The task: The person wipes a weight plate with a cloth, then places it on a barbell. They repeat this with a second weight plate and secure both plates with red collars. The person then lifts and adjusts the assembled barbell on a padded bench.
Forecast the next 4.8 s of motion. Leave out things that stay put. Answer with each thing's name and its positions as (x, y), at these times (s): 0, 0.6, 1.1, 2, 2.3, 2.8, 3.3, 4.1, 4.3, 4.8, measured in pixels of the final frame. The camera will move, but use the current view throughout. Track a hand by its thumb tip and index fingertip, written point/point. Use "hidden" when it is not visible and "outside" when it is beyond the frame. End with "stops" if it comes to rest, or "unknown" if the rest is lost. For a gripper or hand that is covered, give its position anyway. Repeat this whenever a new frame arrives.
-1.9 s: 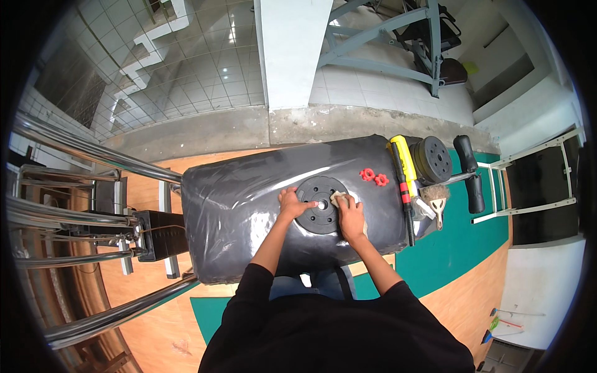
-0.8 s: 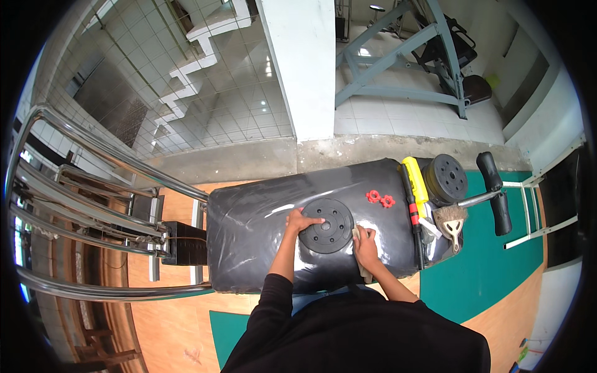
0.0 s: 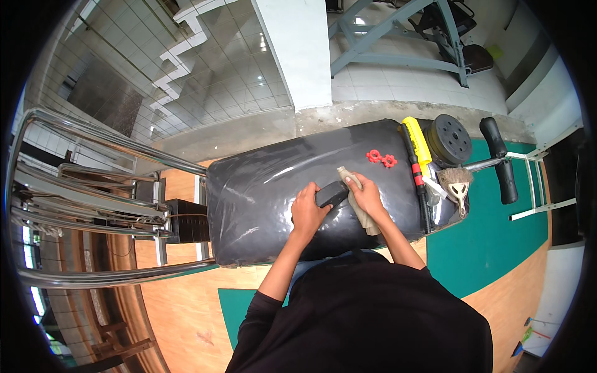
black round weight plate: (331, 195) (326, 201) (328, 207) (330, 214) (329, 211) (332, 206) (331, 204) stops
beige cloth: (359, 205) (366, 209) (361, 192) (392, 199) (393, 206) (395, 215) (367, 197) (394, 215) (396, 216) (356, 199)
left hand: (329, 205)/(318, 192) (327, 210)/(313, 201) (326, 217)/(315, 206) (326, 223)/(317, 210) (326, 220)/(316, 208) (327, 216)/(319, 204) (329, 213)/(315, 204) stops
right hand: (347, 178)/(349, 175) (351, 194)/(341, 186) (361, 202)/(347, 193) (361, 204)/(349, 197) (364, 207)/(352, 199) (366, 210)/(355, 201) (367, 206)/(357, 194) (365, 207)/(353, 197) (364, 208)/(353, 198) (357, 207)/(351, 194)

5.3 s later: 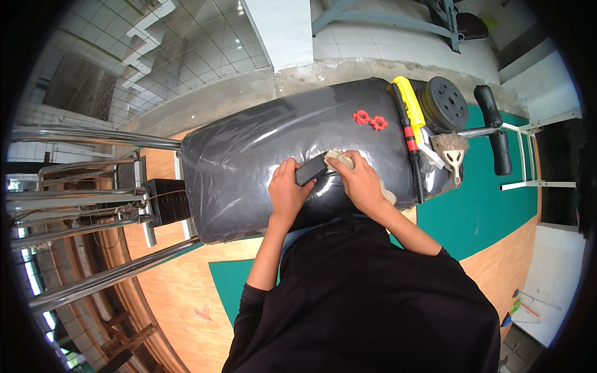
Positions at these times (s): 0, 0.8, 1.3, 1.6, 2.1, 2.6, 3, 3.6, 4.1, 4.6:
beige cloth: (343, 161) (351, 182) (331, 145) (343, 176) (351, 175) (339, 143) (325, 148) (335, 140) (341, 161) (337, 140)
left hand: (311, 181)/(299, 169) (318, 177)/(304, 164) (322, 183)/(298, 160) (299, 194)/(285, 183) (308, 187)/(301, 172) (304, 187)/(290, 181) (305, 183)/(291, 172) (317, 183)/(302, 167) (308, 190)/(296, 175) (316, 185)/(299, 167)
right hand: (345, 171)/(333, 160) (339, 151)/(337, 142) (335, 155)/(331, 142) (333, 146)/(330, 137) (340, 147)/(337, 139) (341, 147)/(339, 136) (331, 155)/(328, 143) (340, 147)/(337, 134) (334, 148)/(331, 137) (339, 139)/(335, 129)

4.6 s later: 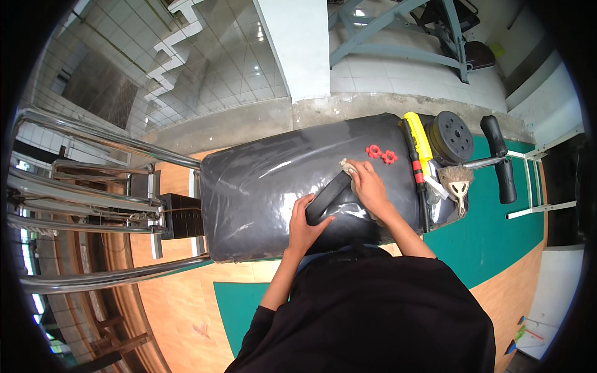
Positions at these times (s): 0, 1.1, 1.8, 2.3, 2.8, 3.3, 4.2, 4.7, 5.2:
black round weight plate: (328, 196) (324, 196) (312, 194) (322, 201) (314, 210) (298, 209) (296, 187) stops
beige cloth: (351, 172) (360, 196) (316, 210) (343, 229) (347, 249) (327, 255) (337, 191) stops
clear spray bottle: (436, 193) (436, 193) (436, 193) (436, 193) (436, 193) (436, 193) (436, 193) (436, 193) (451, 194)
left hand: (329, 213)/(315, 195) (317, 217)/(304, 203) (303, 195)/(291, 186) (319, 214)/(305, 197) (302, 221)/(312, 209) (291, 230)/(305, 222) (300, 227)/(304, 202) (296, 224)/(293, 192) (305, 221)/(293, 195)
right hand: (353, 171)/(349, 161) (348, 166)/(347, 156) (318, 217)/(311, 204) (342, 208)/(333, 212) (352, 208)/(331, 218) (323, 220)/(326, 216) (338, 176)/(355, 162) (412, 199)/(437, 203) (444, 185)/(452, 184)

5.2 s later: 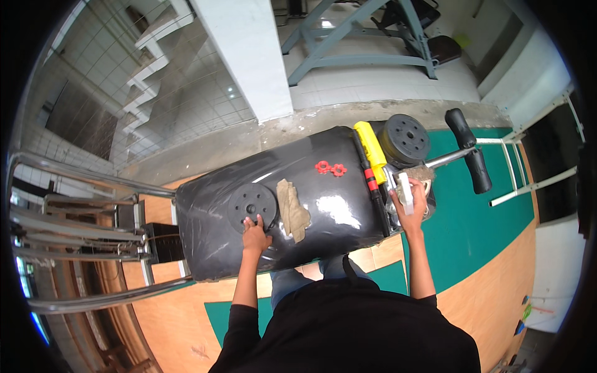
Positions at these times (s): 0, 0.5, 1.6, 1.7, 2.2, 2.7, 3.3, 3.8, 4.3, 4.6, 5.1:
beige cloth: (292, 211) (292, 211) (292, 211) (292, 211) (292, 211) (292, 211) (295, 209) (263, 187) (264, 196) (242, 205) (232, 199)
clear spray bottle: (403, 198) (323, 248) (371, 227) (393, 215) (392, 197) stops
left hand: (271, 237)/(258, 214) (237, 243)/(233, 237) (288, 233)/(288, 225) (300, 232)/(300, 222) (315, 241)/(310, 230) (315, 243)/(312, 232) (248, 232)/(244, 227) (253, 220)/(244, 204) (253, 224)/(246, 208) (244, 221)/(246, 208) (238, 216)/(249, 213)
right hand: (396, 190)/(405, 188) (298, 225)/(308, 232) (378, 224)/(387, 204) (406, 210)/(413, 190) (380, 199)/(386, 190) (371, 233)/(382, 225) (294, 204)/(303, 188) (271, 192)/(271, 178) (280, 204)/(272, 191) (263, 212)/(255, 202) (250, 206)/(243, 197)

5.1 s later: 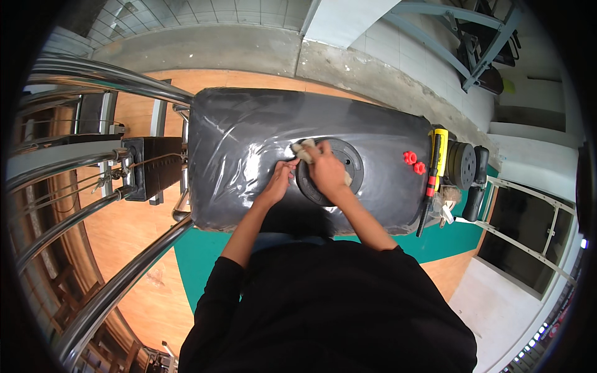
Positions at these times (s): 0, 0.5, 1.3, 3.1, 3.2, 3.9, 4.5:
beige cloth: (307, 153) (312, 194) (328, 201) (319, 195) (318, 197) (344, 193) (311, 140)
left hand: (288, 164)/(296, 160) (287, 159)/(299, 158) (302, 166)/(300, 155) (298, 171)/(297, 159) stops
right hand: (314, 161)/(308, 146) (316, 199)/(308, 186) (330, 207)/(318, 192) (323, 206)/(313, 191) (325, 208)/(314, 193) (347, 203)/(338, 188) (309, 151)/(304, 134)

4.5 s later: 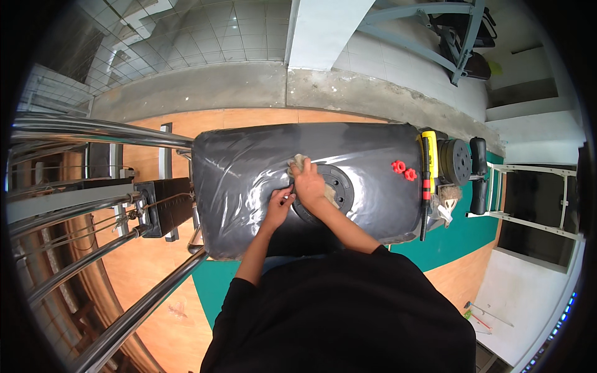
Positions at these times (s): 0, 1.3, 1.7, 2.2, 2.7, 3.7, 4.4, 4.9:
black round weight plate: (327, 191) (324, 196) (308, 211) (316, 257) (402, 270) (458, 163) (464, 162) (464, 162)
beige cloth: (301, 167) (379, 205) stops
left hand: (294, 196)/(292, 186) (289, 195)/(286, 190) (280, 215)/(283, 218) (282, 239)/(280, 238) (366, 257)/(359, 253) (447, 155)/(440, 136) (391, 211)/(387, 206) (408, 212)/(402, 218)
right hand: (303, 178)/(296, 163) (327, 176)/(346, 165) (308, 198)/(331, 188) (319, 263)/(332, 248) (399, 274)/(409, 260) (458, 177)/(455, 187) (452, 198)/(452, 204) (455, 212)/(454, 214)

